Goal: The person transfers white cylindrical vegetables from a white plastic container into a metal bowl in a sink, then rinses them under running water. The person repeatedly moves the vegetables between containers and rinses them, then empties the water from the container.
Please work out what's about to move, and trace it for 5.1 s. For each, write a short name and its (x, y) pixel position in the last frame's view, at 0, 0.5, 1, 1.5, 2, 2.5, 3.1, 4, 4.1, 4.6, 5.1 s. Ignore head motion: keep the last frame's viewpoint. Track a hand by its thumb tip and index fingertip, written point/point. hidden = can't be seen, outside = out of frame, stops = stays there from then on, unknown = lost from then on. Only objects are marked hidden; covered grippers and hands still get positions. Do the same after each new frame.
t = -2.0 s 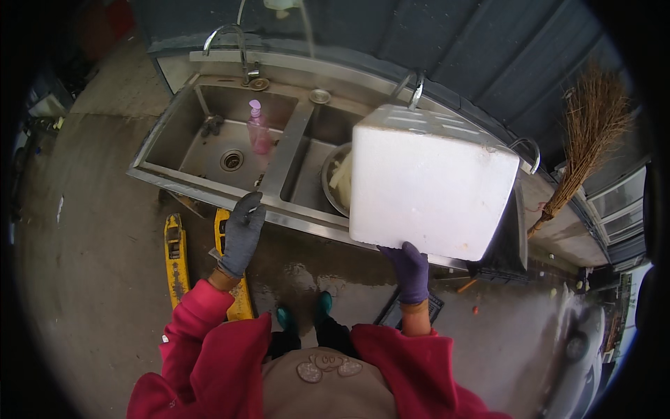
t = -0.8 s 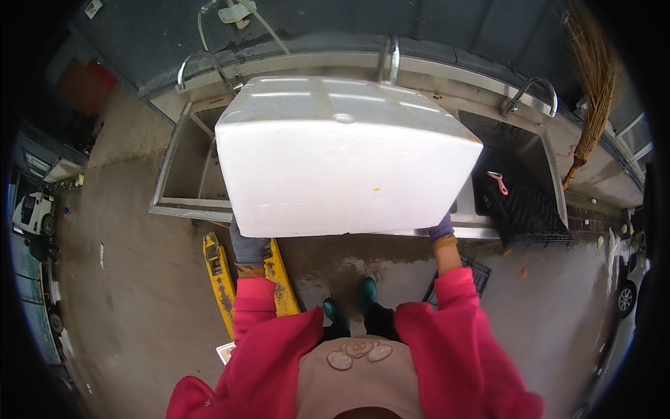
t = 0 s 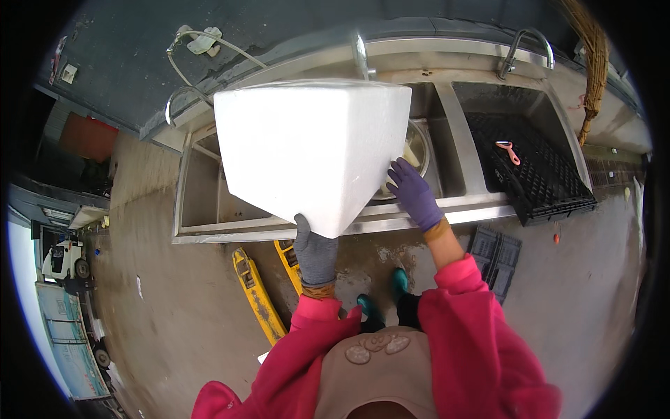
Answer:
white foam box: (312, 152) (301, 155) (279, 155) (267, 150) (331, 183) (354, 176) (355, 165) (367, 154) stops
left hand: (296, 218)/(310, 197) (324, 245)/(323, 218) (311, 237)/(310, 212) (246, 249)/(241, 212) (227, 258)/(236, 202) (301, 227)/(321, 194) (291, 228)/(312, 211) (322, 202)/(307, 166) (309, 181)/(289, 153) (305, 187)/(291, 163) (308, 174)/(299, 156)
right hand: (405, 175)/(396, 163) (366, 203)/(365, 178) (354, 187)/(344, 170) (405, 193)/(390, 179) (425, 223)/(419, 210) (444, 217)/(436, 197) (429, 198)/(427, 190) (435, 163)/(437, 144) (437, 164)/(437, 147) (439, 167)/(437, 150) (438, 153)/(433, 143)

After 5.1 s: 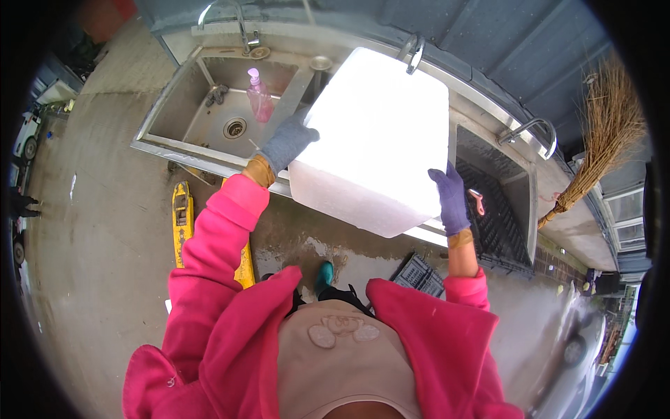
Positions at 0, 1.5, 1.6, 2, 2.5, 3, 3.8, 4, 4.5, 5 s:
white foam box: (375, 141) (363, 123) (365, 123) (363, 125) (369, 127) (370, 134) (373, 142) stops
left hand: (315, 133)/(311, 114) (342, 138)/(334, 108) (341, 137)/(333, 107) (336, 135)/(332, 103) (331, 134)/(333, 106) (331, 130)/(331, 114) (329, 129)/(324, 107) (327, 130)/(324, 104) (316, 133)/(312, 107) (314, 134)/(311, 108)
right hand: (432, 171)/(430, 162) (442, 169)/(445, 160) (442, 169)/(445, 159) (436, 162)/(438, 154) (436, 162)/(436, 156) (439, 165)/(437, 159) (439, 163)/(435, 158) stops

